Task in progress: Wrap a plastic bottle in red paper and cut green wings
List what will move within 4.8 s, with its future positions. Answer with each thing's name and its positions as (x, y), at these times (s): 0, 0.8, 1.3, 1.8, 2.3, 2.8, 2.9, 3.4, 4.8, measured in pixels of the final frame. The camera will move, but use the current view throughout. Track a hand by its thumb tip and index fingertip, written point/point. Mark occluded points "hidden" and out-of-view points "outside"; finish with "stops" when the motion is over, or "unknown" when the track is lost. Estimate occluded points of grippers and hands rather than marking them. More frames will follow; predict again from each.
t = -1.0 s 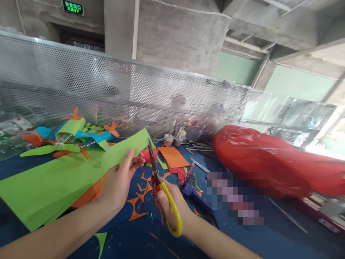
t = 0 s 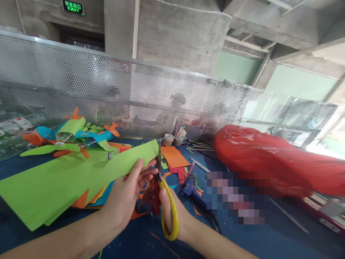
yellow and red scissors: (161, 183) (162, 183) (162, 183) (162, 182) (160, 180) (158, 180) (158, 180) (153, 182) (155, 183)
green paper strip: (111, 170) (112, 171) (113, 171) (112, 171) (112, 162) (123, 149) (123, 148) (121, 147) (125, 147)
left hand: (145, 160)/(150, 159) (145, 162)/(152, 165) (145, 162)/(153, 165) (144, 162)/(151, 164) (138, 155)/(138, 154) (133, 151)/(130, 152) (132, 150)/(129, 151) (137, 150)/(135, 148) (142, 158)/(139, 153)
right hand: (158, 187)/(147, 193) (162, 181)/(152, 197) (163, 181)/(152, 201) (163, 180)/(152, 198) (160, 179)/(154, 191) (157, 179)/(153, 192) (157, 179)/(153, 193) (148, 182)/(153, 199) (154, 187)/(146, 205)

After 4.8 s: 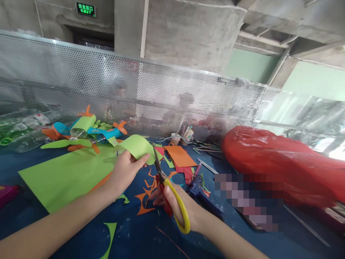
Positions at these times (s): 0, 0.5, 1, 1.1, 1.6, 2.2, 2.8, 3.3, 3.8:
yellow and red scissors: (163, 181) (164, 180) (164, 179) (164, 178) (163, 178) (163, 180) (163, 178) (164, 176) (179, 168)
green paper strip: (135, 145) (135, 145) (135, 145) (135, 145) (134, 143) (137, 146) (140, 148) (140, 148) (145, 161)
left hand: (151, 155)/(148, 151) (152, 156)/(149, 152) (151, 154)/(148, 148) (151, 153)/(147, 147) (149, 152)/(145, 147) (151, 155)/(147, 150) (154, 158)/(151, 150) (154, 158)/(150, 152) (149, 154)/(154, 156)

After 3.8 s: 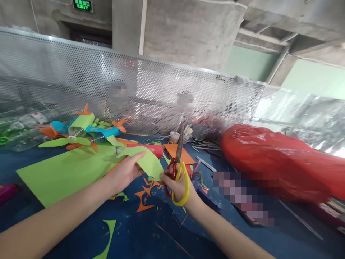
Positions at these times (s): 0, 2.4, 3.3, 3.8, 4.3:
yellow and red scissors: (178, 165) (170, 173) (169, 173) (169, 172) (169, 171)
green paper strip: (143, 158) (154, 180) stops
right hand: (159, 173)/(172, 173) (165, 172)/(156, 179) (164, 172)/(157, 182) (163, 170)/(160, 183) (163, 171)/(164, 185)

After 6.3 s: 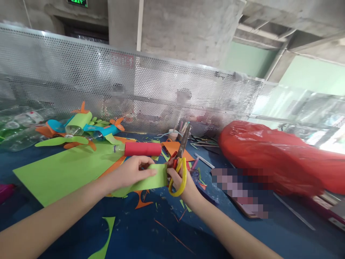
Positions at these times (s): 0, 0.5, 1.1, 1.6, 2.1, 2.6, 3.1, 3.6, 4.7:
yellow and red scissors: (180, 160) (171, 165) (164, 172) (165, 171) (166, 170) (167, 170) (168, 170) (167, 169) (170, 168)
green paper strip: (143, 180) (137, 177) (137, 178) (135, 178) (143, 181) (156, 182) (157, 183) (154, 182) (155, 179)
left hand: (158, 172)/(157, 174) (147, 146)/(146, 147) (148, 149)/(150, 148) (148, 148)/(149, 148) (150, 150)/(150, 149) (152, 154)/(152, 155) (152, 154)/(152, 156) (151, 152)/(151, 153) (155, 151)/(159, 150)
right hand: (167, 168)/(169, 165) (168, 167)/(159, 179) (159, 175)/(159, 185) (159, 173)/(163, 184) (160, 171)/(165, 183) (162, 169)/(158, 182) (162, 168)/(158, 181) (162, 168)/(161, 188) (167, 170)/(165, 182)

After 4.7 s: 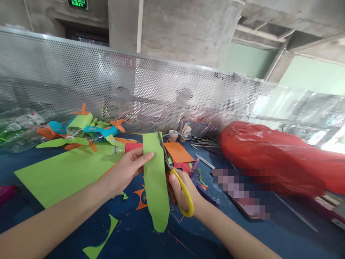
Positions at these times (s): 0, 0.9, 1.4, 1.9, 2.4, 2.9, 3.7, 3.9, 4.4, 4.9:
yellow and red scissors: (170, 169) (169, 169) (168, 169) (166, 169) (165, 168) (165, 168) (162, 173) stops
green paper strip: (155, 180) (134, 194) (126, 190) (125, 171) (120, 159) (134, 170) (121, 149) (115, 153) (110, 159) (110, 157)
left hand: (155, 152)/(159, 151) (156, 155)/(156, 163) (151, 155)/(154, 159) (144, 153)/(146, 155) (140, 146)/(141, 143) (163, 177)/(156, 189) (141, 144)/(140, 147) (143, 146)/(140, 146) (147, 149)/(145, 151) (145, 148)/(145, 149)
right hand: (167, 171)/(165, 183) (170, 171)/(163, 183) (167, 167)/(168, 187) (163, 167)/(168, 185) (162, 167)/(169, 184) (165, 166)/(169, 186) (162, 174)/(163, 190) (162, 174)/(162, 190) (163, 176)/(162, 191) (162, 173)/(165, 190)

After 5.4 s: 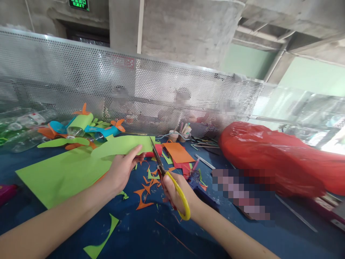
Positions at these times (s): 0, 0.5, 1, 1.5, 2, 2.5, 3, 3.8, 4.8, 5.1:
green paper strip: (122, 146) (127, 141) (129, 140) (128, 139) (127, 138) (132, 140) (134, 141) (134, 137) stops

